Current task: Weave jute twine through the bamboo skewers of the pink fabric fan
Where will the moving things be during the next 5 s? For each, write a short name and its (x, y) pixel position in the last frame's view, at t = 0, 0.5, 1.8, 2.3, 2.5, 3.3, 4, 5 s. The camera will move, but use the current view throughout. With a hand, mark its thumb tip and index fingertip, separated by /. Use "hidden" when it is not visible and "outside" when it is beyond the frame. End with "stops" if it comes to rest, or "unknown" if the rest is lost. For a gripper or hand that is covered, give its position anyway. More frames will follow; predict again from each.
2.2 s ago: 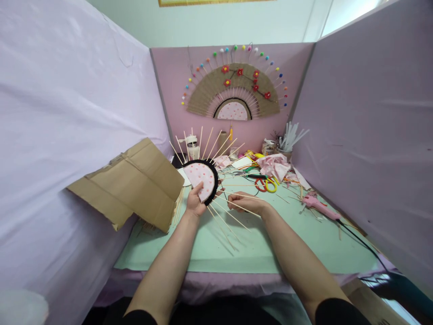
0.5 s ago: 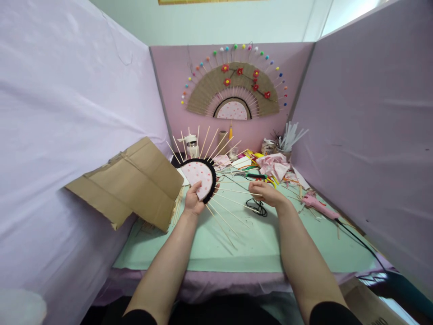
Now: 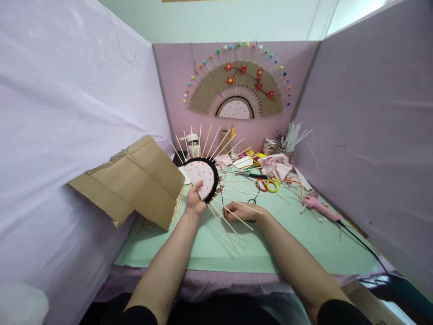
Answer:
black twine strand: (226, 209) (226, 211) (262, 201) (261, 210) (228, 204) (250, 201) (252, 202) (255, 205)
left hand: (204, 181)/(212, 174) (203, 180)/(213, 173) (204, 180)/(212, 174) (201, 178)/(208, 172) (200, 177)/(210, 172) (200, 175)/(214, 174) (218, 185)/(216, 173) (216, 184)/(216, 177)
right hand: (229, 220)/(230, 222) (230, 221)/(231, 223) (263, 182)/(266, 186) (250, 202)/(252, 205) (233, 208)/(236, 212) (222, 206)/(220, 197) (227, 196)/(220, 195) (254, 188)/(254, 194)

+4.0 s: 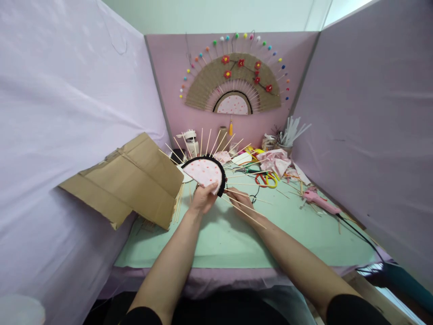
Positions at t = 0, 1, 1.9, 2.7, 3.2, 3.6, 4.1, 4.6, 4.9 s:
black twine strand: (253, 199) (256, 201) (238, 206) (238, 193) (239, 194) (236, 193) (235, 203) (240, 200) (251, 211)
left hand: (218, 182)/(216, 170) (217, 181)/(216, 174) (219, 181)/(220, 175) (223, 184)/(224, 177) (218, 181)/(219, 176) stops
right hand: (227, 194)/(220, 193) (255, 184)/(255, 190) (238, 208)/(241, 214) (240, 183)/(239, 187) (239, 184)/(239, 189) (235, 190)/(235, 195) (231, 195)/(228, 191) (242, 206)/(239, 206) (257, 218)/(253, 218)

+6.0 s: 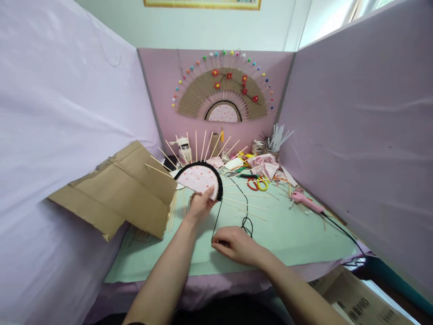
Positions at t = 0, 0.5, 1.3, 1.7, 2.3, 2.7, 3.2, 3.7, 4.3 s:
pink fabric fan with bamboo skewers: (201, 180) (202, 180) (204, 182) (203, 181) (205, 181) (213, 185) (212, 185) (210, 184) (206, 183)
black twine strand: (245, 226) (240, 214) (245, 208) (259, 214) (272, 218) (252, 200) (246, 199) (248, 198) (271, 203)
left hand: (214, 187)/(212, 179) (214, 189)/(212, 176) (218, 191)/(218, 187) (216, 190)/(217, 186) (218, 191)/(219, 187) (223, 199)/(225, 194) (222, 198)/(224, 194) (221, 197)/(226, 192) (217, 193)/(222, 188)
right hand: (215, 244)/(213, 249) (224, 195)/(226, 200) (242, 185)/(243, 189) (259, 209)/(259, 212) (270, 197)/(273, 201) (244, 178)/(247, 179) (245, 175)/(248, 177) (250, 175)/(253, 178) (282, 193)/(280, 196)

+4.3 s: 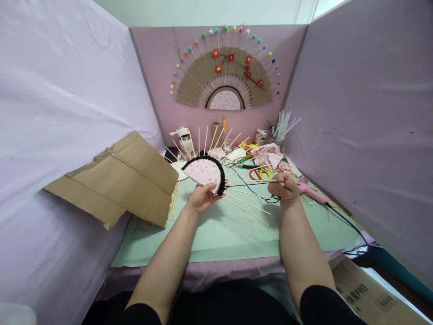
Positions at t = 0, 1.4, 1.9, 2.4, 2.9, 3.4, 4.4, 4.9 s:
pink fabric fan with bamboo skewers: (206, 173) (216, 178) (208, 174) (213, 176) (218, 179) (217, 178) (211, 176) (222, 182)
black twine strand: (273, 194) hidden (275, 190) (269, 186) (264, 188) (267, 187) (268, 186) (263, 184)
left hand: (217, 184)/(223, 178) (220, 194)/(229, 183) (216, 187)/(221, 176) (219, 192)/(225, 182) (220, 198)/(230, 184) (220, 196)/(228, 182) (217, 191)/(224, 176) (221, 199)/(234, 186)

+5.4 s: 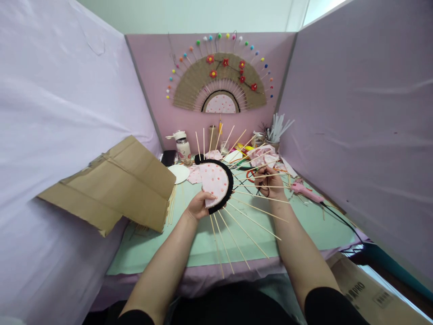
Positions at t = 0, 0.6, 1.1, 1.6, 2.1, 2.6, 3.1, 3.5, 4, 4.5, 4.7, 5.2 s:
pink fabric fan with bamboo skewers: (216, 182) (211, 180) (213, 182) (216, 182) (222, 187) (215, 183) (217, 184) (219, 186) (227, 193) (223, 190) (219, 187) (219, 187)
black twine strand: (262, 186) (271, 186) (272, 185) (266, 185) (261, 184) (267, 182) (270, 180) (264, 180) (256, 182) (260, 179) (266, 178) (271, 179)
left hand: (215, 198)/(226, 184) (213, 192)/(221, 180) (214, 193)/(223, 183) (216, 198)/(226, 185) (216, 202)/(231, 189) (215, 195)/(224, 183) (215, 197)/(225, 184) (215, 200)/(227, 187) (219, 210)/(235, 197) (217, 205)/(231, 192) (215, 200)/(228, 188) (215, 199)/(227, 189)
right hand: (264, 167)/(265, 170) (281, 168)/(282, 171) (278, 166)/(280, 168) (265, 166)/(266, 165) (263, 166)/(263, 165) (273, 165)/(274, 164) (278, 164)/(280, 166) (266, 165)/(267, 164) (256, 167)/(255, 165) (266, 164)/(267, 165) (272, 163)/(273, 165) (278, 162)/(278, 165)

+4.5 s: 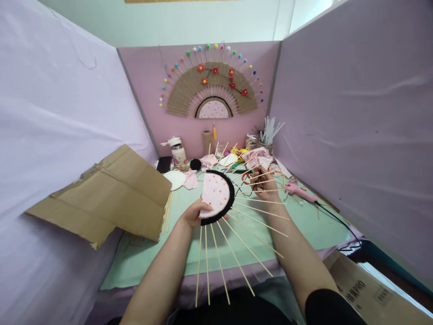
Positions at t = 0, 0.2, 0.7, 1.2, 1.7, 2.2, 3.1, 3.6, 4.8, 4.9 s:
pink fabric fan with bamboo skewers: (217, 195) (214, 192) (214, 192) (215, 193) (217, 195) (227, 204) (215, 214) (206, 204) stops
black twine strand: (254, 182) (260, 181) (264, 181) (265, 181) (264, 182) (245, 187) (227, 185) (223, 170) stops
left hand: (212, 211)/(226, 197) (210, 206)/(223, 192) (210, 204)/(222, 194) (210, 207)/(224, 195) (211, 211)/(225, 197) (218, 222)/(233, 211) (214, 191)/(219, 187) (199, 183)/(207, 171) (197, 187)/(201, 177) (197, 187)/(202, 177)
right hand: (259, 167)/(260, 168) (264, 166)/(265, 167) (270, 165)/(271, 168) (272, 165)/(273, 167) (268, 164)/(270, 169) (241, 174)/(242, 173) (225, 170)/(228, 170) (212, 151)/(214, 152) (226, 146)/(226, 145) (225, 147)/(225, 146)

